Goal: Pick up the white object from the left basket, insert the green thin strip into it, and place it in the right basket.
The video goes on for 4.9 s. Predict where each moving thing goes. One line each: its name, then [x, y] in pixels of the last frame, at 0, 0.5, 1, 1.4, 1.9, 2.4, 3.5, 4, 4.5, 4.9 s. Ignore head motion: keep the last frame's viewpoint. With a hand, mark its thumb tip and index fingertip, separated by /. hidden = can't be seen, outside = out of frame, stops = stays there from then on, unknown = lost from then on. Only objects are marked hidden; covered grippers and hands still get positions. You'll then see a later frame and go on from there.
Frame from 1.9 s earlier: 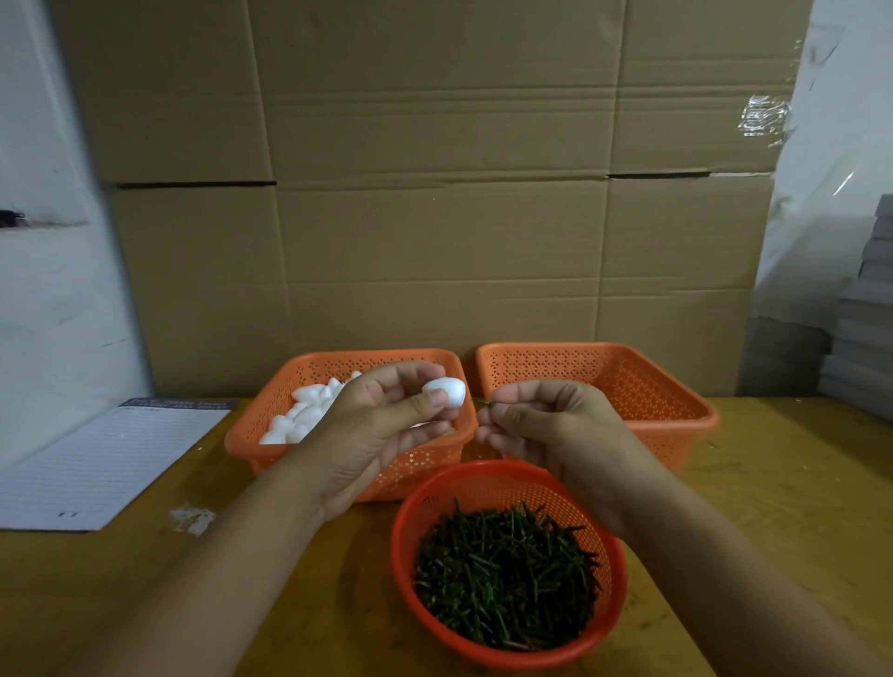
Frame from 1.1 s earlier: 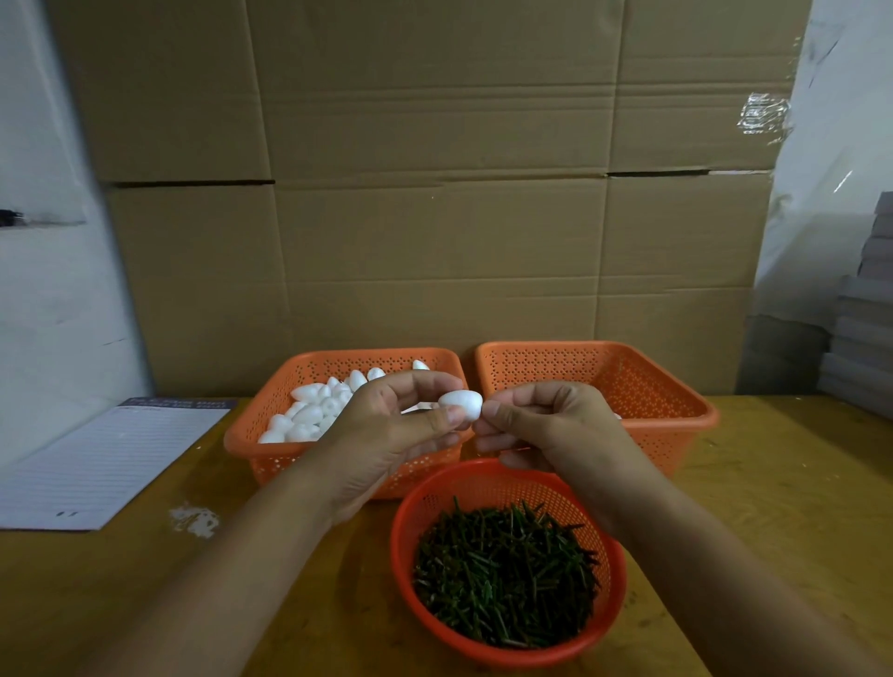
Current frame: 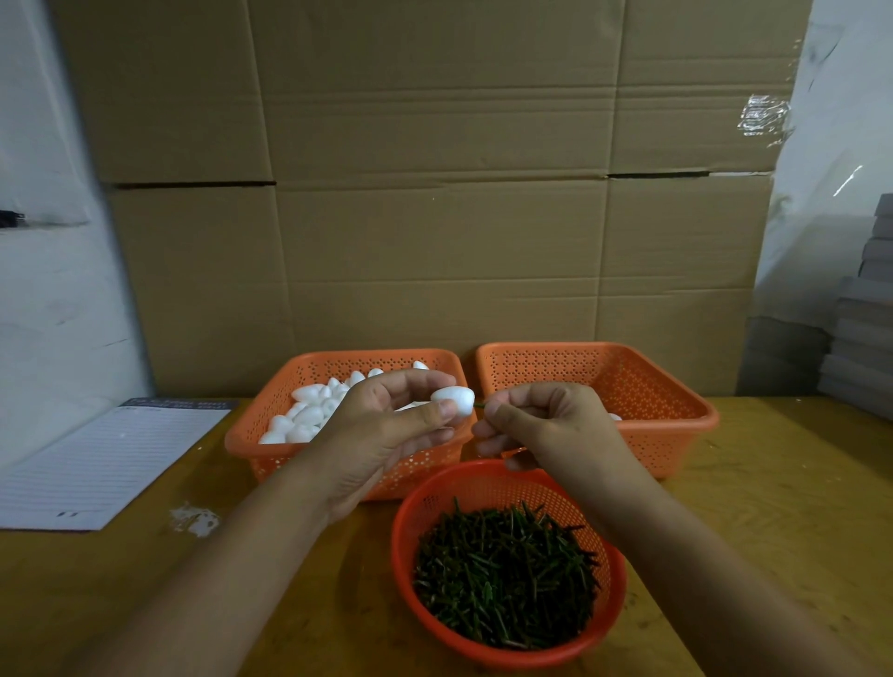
white foam bud: [453, 401] [456, 403] [460, 394] [472, 389] [472, 388] [472, 387] [457, 379] [464, 384] stops
left hand: [453, 405]/[456, 383] [459, 406]/[460, 386] [457, 398]/[455, 365] [463, 399]/[460, 370] [469, 401]/[471, 379] [463, 399]/[472, 380] [458, 392]/[463, 373] stops
right hand: [490, 404]/[481, 416] [489, 407]/[480, 418] [476, 419]/[465, 430] [471, 422]/[462, 434] [473, 417]/[463, 432] [473, 418]/[462, 436] [472, 412]/[462, 425] stops

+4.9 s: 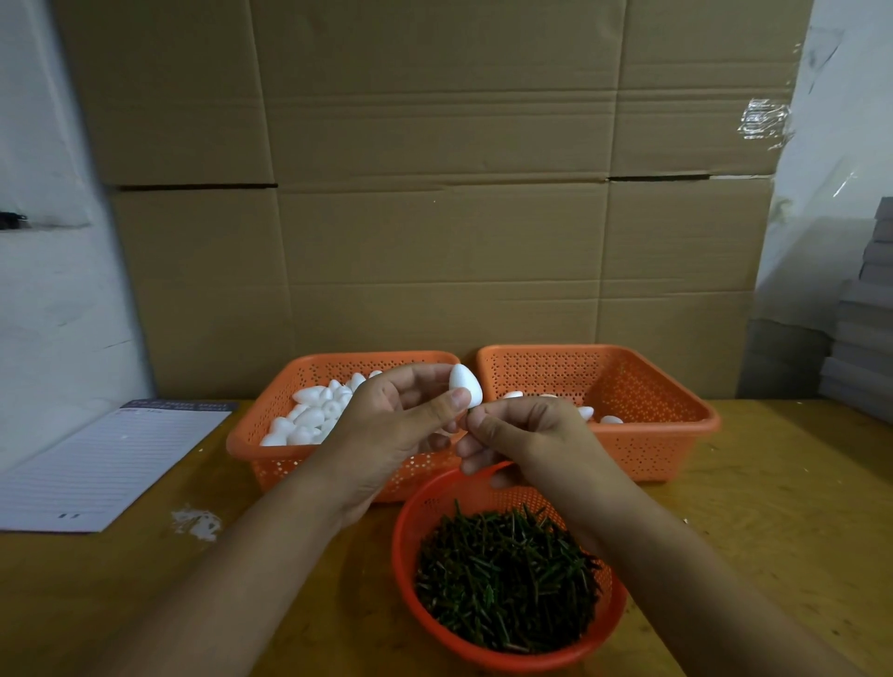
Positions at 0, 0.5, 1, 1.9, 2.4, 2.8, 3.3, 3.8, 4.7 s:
white foam bud: [466, 387] [560, 378] hidden hidden hidden hidden hidden hidden hidden
white foam bud: hidden hidden hidden hidden hidden [363, 403] [408, 391] [425, 398] [416, 369]
left hand: [465, 396]/[467, 377] [351, 390]/[358, 402] [373, 409]/[356, 441] [375, 415]/[345, 461] [375, 413]/[377, 456] [390, 413]/[391, 393] [424, 408]/[420, 376] [432, 423]/[431, 377] [408, 339]/[439, 371]
right hand: [474, 413]/[457, 430] [555, 393]/[538, 400] [537, 405]/[515, 400] [479, 469]/[464, 470] [479, 480]/[464, 471] [467, 539]/[453, 510] [477, 498]/[464, 508] [484, 502]/[457, 514] [488, 499]/[459, 505]

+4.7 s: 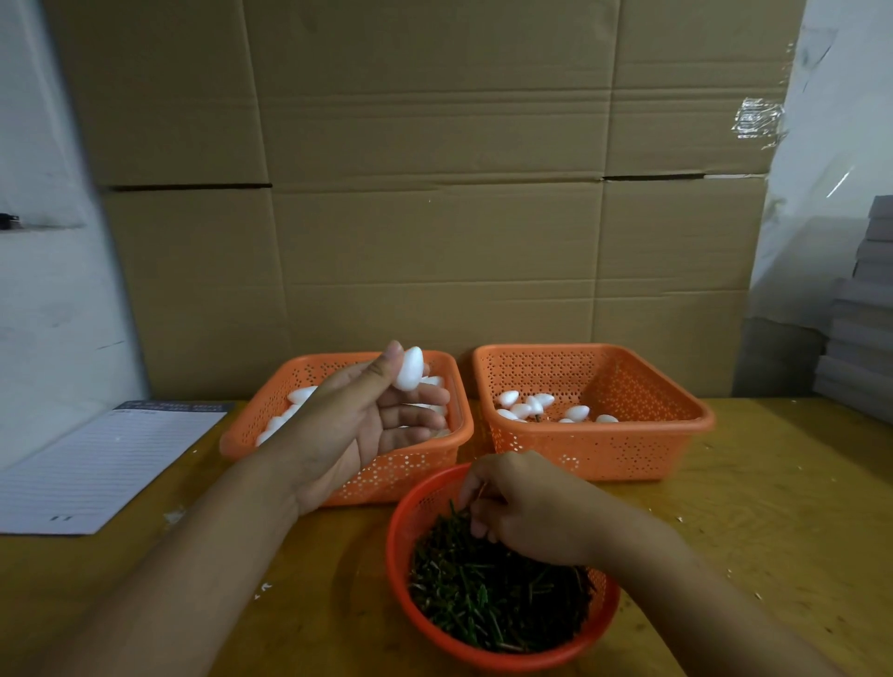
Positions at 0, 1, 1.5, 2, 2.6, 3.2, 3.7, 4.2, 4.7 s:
white foam bud: [409, 368] [417, 367] [416, 367] [403, 365] [426, 388] [426, 383] [425, 384] [428, 384] [440, 386]
thin green stem: [479, 493] [467, 496] [461, 498] [462, 493] [462, 493] [475, 418] [474, 424] [481, 399] [474, 397]
left hand: [401, 339]/[432, 371] [410, 344]/[432, 362] [405, 343]/[433, 353] [390, 345]/[418, 362] [441, 399]/[442, 367] [420, 365]/[437, 376] [420, 368]/[434, 371] [421, 368]/[437, 370] [434, 389]/[437, 373]
right hand: [482, 499]/[453, 505] [478, 492]/[459, 500] [482, 491]/[454, 495] [477, 491]/[457, 501] [476, 494]/[457, 498] [464, 439]/[462, 432] [483, 430]/[465, 408] [491, 407]/[481, 400] [483, 400]/[475, 402]

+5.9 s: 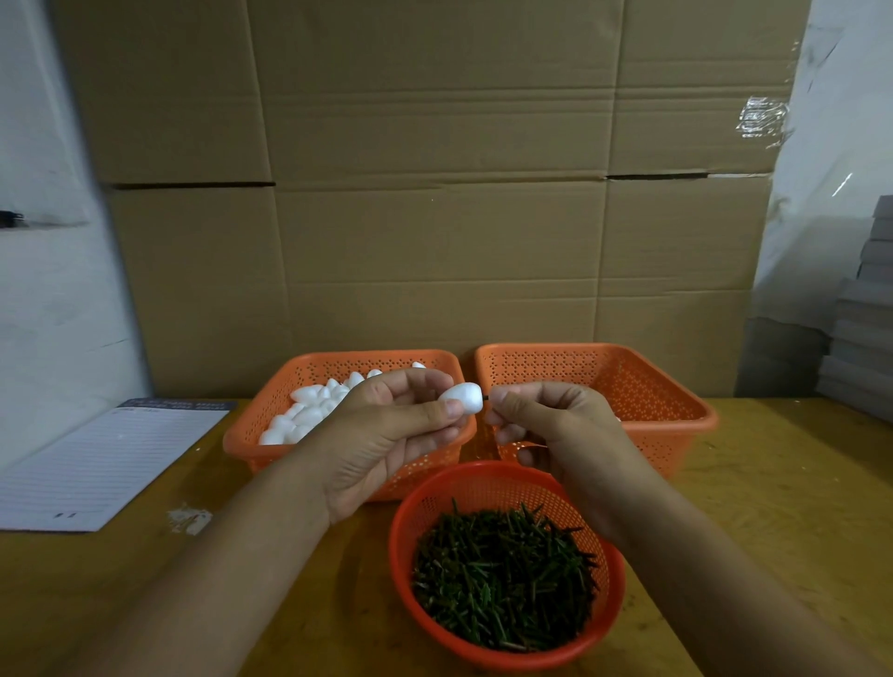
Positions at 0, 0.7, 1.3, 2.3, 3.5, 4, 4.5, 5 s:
white foam bud: [462, 399] [471, 391] [475, 387] [472, 382] [483, 384] hidden hidden hidden
left hand: [459, 410]/[456, 384] [461, 388]/[459, 371] [469, 395]/[467, 374] [463, 394]/[460, 366] [436, 370]/[437, 363] [388, 406]/[373, 436] [380, 426]/[363, 470] [389, 426]/[377, 455]
right hand: [491, 398]/[483, 403] [458, 425]/[455, 439] [468, 418]/[455, 436] [469, 412]/[458, 428] [487, 409]/[480, 434] [553, 396]/[538, 391] [462, 509]/[445, 503] [461, 502]/[448, 501]

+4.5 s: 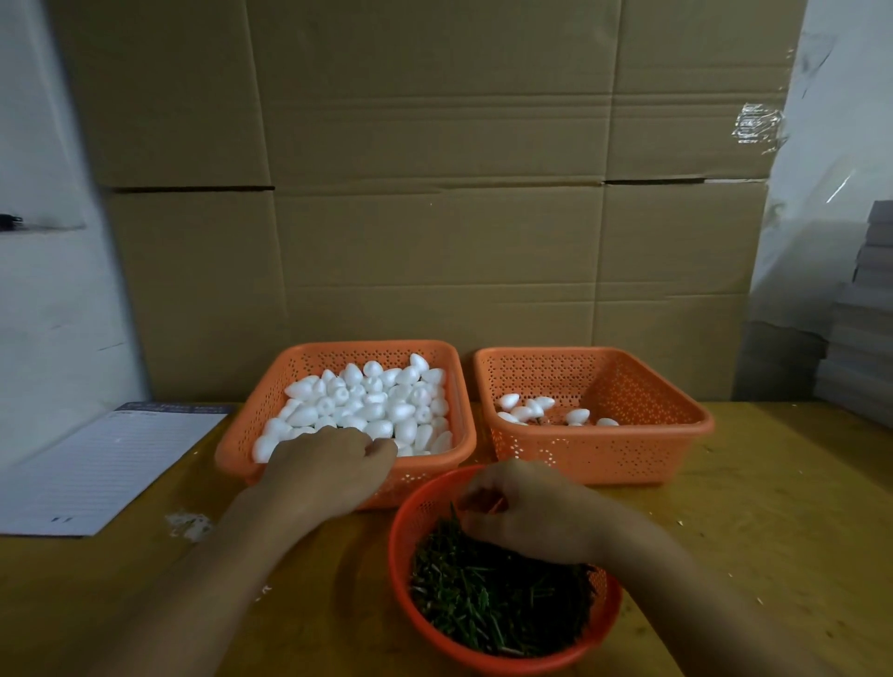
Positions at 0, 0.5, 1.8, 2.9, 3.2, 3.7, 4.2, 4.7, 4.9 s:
white foam bud: hidden hidden hidden [407, 380] [412, 375] [409, 368] [413, 378] [438, 372] [438, 373]
left hand: [379, 430]/[361, 474] [387, 430]/[376, 459] [387, 418]/[360, 458] [420, 396]/[418, 361] [411, 364]/[420, 365] [427, 365]/[424, 360] [436, 398]/[431, 351] [446, 400]/[449, 348] [444, 401]/[449, 351]
right hand: [460, 513]/[443, 507] [459, 506]/[446, 505] [463, 503]/[449, 505] [491, 536]/[461, 530] [483, 537]/[452, 525] [486, 536]/[463, 530] [487, 540]/[458, 527] stops

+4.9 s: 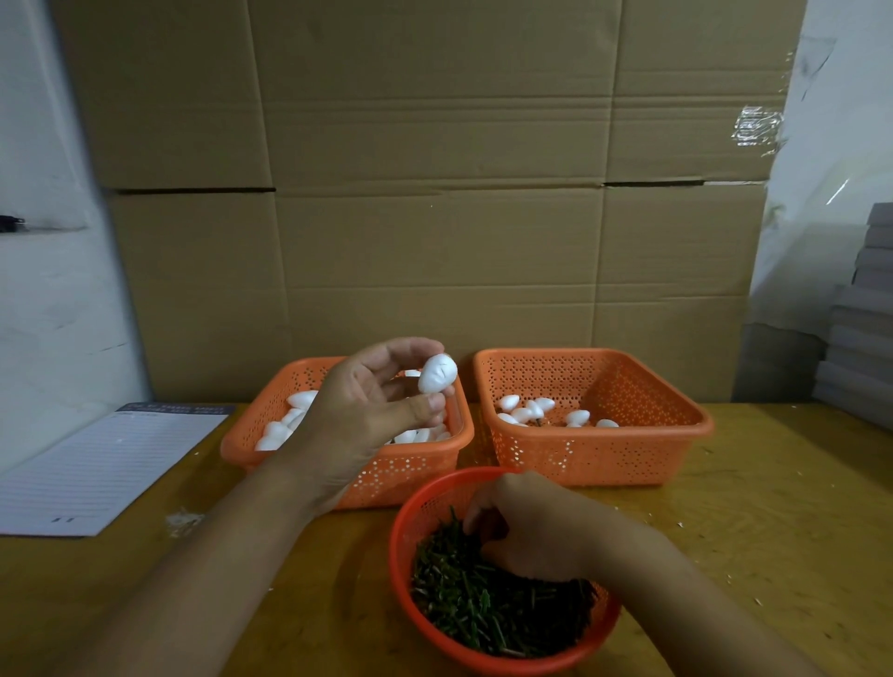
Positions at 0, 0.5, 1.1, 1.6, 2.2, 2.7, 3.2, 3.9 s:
white foam bud: [438, 374] [421, 361] [388, 354] [426, 362] stops
left hand: [444, 402]/[449, 353] [408, 345]/[439, 360] [371, 311]/[414, 373] [432, 366]/[440, 350] stops
right hand: [487, 541]/[455, 525] [486, 537]/[451, 519] [486, 536]/[452, 518] [481, 539]/[446, 517] [506, 538]/[463, 533] [498, 509]/[460, 481] [483, 489]/[472, 477] [475, 484]/[461, 461]

